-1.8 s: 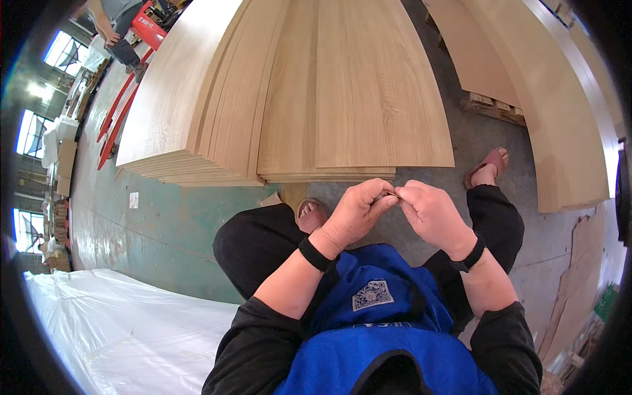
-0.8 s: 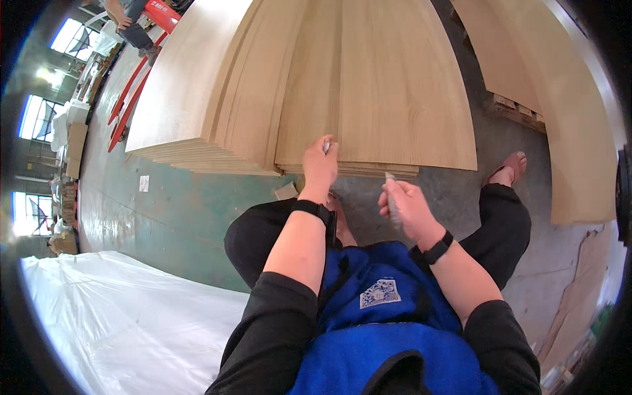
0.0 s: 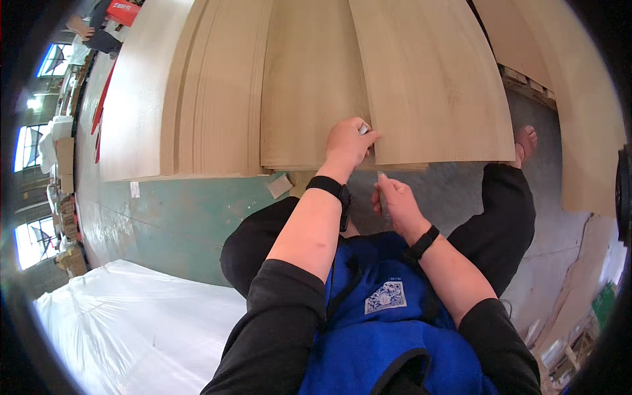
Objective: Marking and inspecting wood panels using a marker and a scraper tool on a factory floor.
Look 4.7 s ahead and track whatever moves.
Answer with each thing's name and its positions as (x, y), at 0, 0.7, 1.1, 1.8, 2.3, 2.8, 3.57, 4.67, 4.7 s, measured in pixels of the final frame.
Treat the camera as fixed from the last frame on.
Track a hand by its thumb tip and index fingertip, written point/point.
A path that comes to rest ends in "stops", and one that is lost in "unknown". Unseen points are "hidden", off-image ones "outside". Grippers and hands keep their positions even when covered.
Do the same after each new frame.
long light oak wood panel: (427, 54) (425, 56) (425, 51) (425, 50) (427, 45) (427, 31) (387, 9) outside outside
thin metal scraper blade: (381, 184) (382, 176) (383, 176) (382, 176) (416, 180) (508, 121) hidden hidden hidden
small stubby marker: (363, 129) (366, 130) (367, 130) (366, 130) (365, 129) (388, 172) (346, 170) hidden hidden
left hand: (378, 136)/(367, 139) (382, 135)/(371, 139) (382, 135)/(370, 139) (384, 135)/(370, 137) (378, 133)/(368, 138) (393, 170)/(378, 153) (351, 168)/(332, 156) (321, 162)/(313, 153) (321, 162)/(314, 156)
right hand: (379, 175)/(372, 189) (381, 170)/(378, 187) (385, 172)/(380, 192) (382, 171)/(381, 189) (411, 177)/(412, 195) (504, 119)/(502, 118) (476, 129)/(476, 130) (413, 141)/(413, 139) (414, 141)/(414, 139)

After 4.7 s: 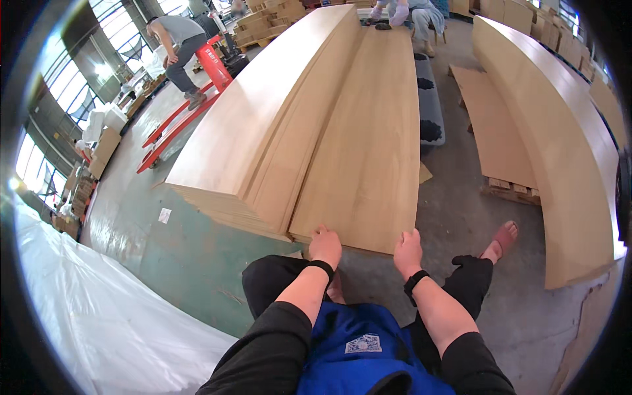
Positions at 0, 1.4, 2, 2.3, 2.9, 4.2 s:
left hand: (331, 243)/(327, 238) (303, 254)/(301, 252) (300, 253)/(296, 253) (299, 255)/(295, 253) unknown

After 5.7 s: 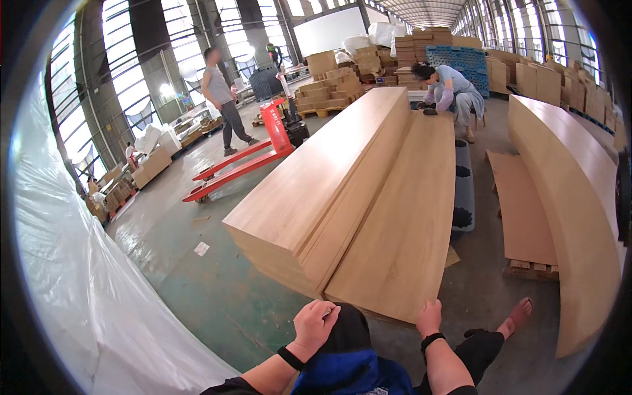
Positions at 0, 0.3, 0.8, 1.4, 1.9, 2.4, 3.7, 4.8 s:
right hand: (425, 305)/(425, 303) (428, 302)/(428, 301) (431, 300)/(434, 295) stops

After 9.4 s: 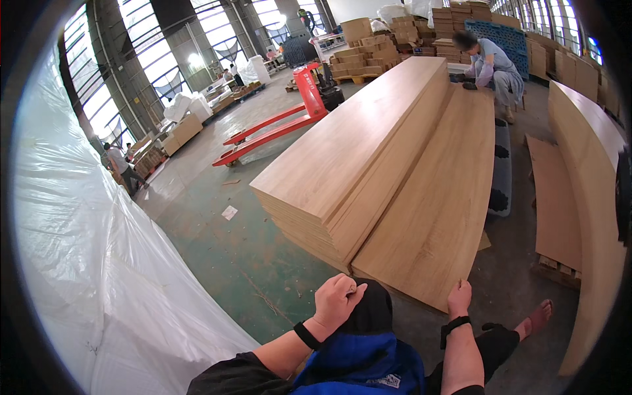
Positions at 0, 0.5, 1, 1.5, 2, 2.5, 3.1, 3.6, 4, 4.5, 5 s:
long light oak wood panel: (446, 181) (446, 181) (446, 181) (454, 179) (459, 179) (453, 207) (450, 222) (452, 209) (453, 206) (462, 202) (462, 201)
thin metal scraper blade: hidden hidden hidden hidden hidden hidden (461, 310) (452, 309) stops
right hand: (457, 283)/(458, 282) (456, 283)/(458, 281) (456, 283)/(457, 283) (451, 284)/(453, 282) (452, 284)/(454, 282) (455, 286)/(455, 285) (456, 307)/(451, 312) (441, 310)/(443, 312) stops

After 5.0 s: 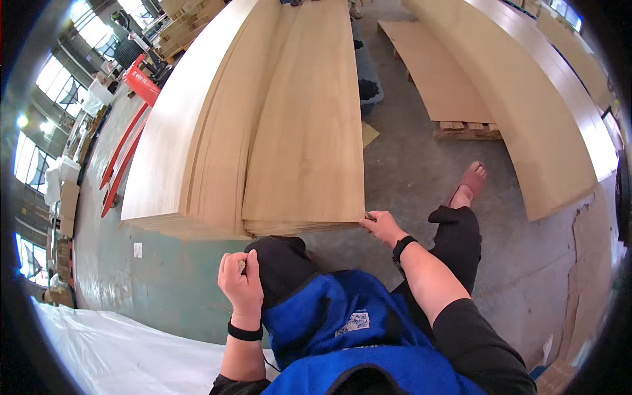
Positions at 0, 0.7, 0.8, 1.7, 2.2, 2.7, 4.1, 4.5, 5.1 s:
long light oak wood panel: (311, 109) (315, 97) (313, 96) (300, 101) (301, 101) (300, 102) (287, 102) stops
small stubby marker: (242, 267) (243, 266) (244, 266) (248, 265) (248, 264) (248, 264) (255, 262) stops

